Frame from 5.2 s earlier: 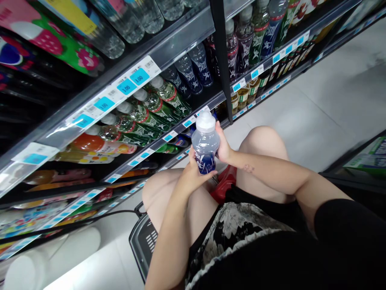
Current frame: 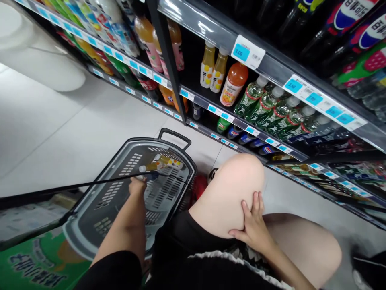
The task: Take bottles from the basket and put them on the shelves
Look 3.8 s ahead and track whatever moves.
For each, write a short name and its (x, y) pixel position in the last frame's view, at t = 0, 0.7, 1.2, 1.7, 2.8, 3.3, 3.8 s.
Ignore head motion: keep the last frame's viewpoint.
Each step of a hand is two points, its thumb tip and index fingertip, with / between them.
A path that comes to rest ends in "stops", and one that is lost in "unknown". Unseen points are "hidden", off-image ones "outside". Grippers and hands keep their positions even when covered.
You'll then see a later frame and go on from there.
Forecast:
clear bottle with blue label: (148, 174) (171, 196) (222, 204) (290, 215) (287, 215) (291, 219) (288, 217)
left hand: (147, 177)/(137, 181) (164, 206)/(158, 199) unknown
right hand: (226, 233)/(242, 201) (224, 232)/(234, 197) (257, 230)/(236, 197) (299, 236)/(261, 202) (280, 235)/(241, 215) (279, 244)/(240, 216) (280, 242)/(236, 212)

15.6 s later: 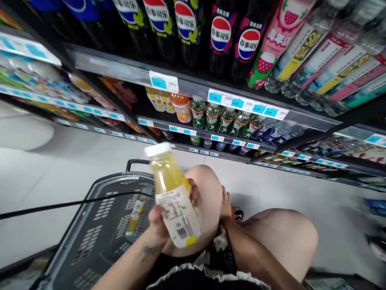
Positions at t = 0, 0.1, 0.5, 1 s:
yellow juice bottle with white cap: (174, 197) (148, 163) (155, 120) hidden
left hand: (154, 208)/(190, 184) (153, 182)/(170, 161) (170, 121)/(160, 118) unknown

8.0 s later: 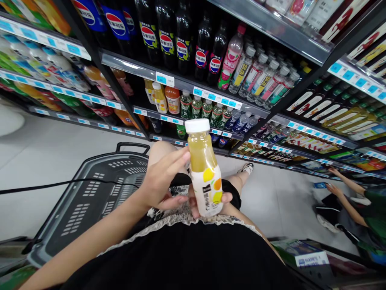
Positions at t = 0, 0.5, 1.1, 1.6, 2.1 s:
yellow juice bottle with white cap: (204, 169) (198, 157) (202, 157) (204, 159) (193, 158)
left hand: (187, 199)/(185, 155) (199, 188)/(179, 138) (199, 187)/(182, 139) (194, 178)/(181, 137) (179, 137)/(181, 134)
right hand: (218, 198)/(189, 187) (195, 188)/(213, 159) (196, 191)/(214, 159) (202, 192)/(210, 161) (212, 162)/(176, 172)

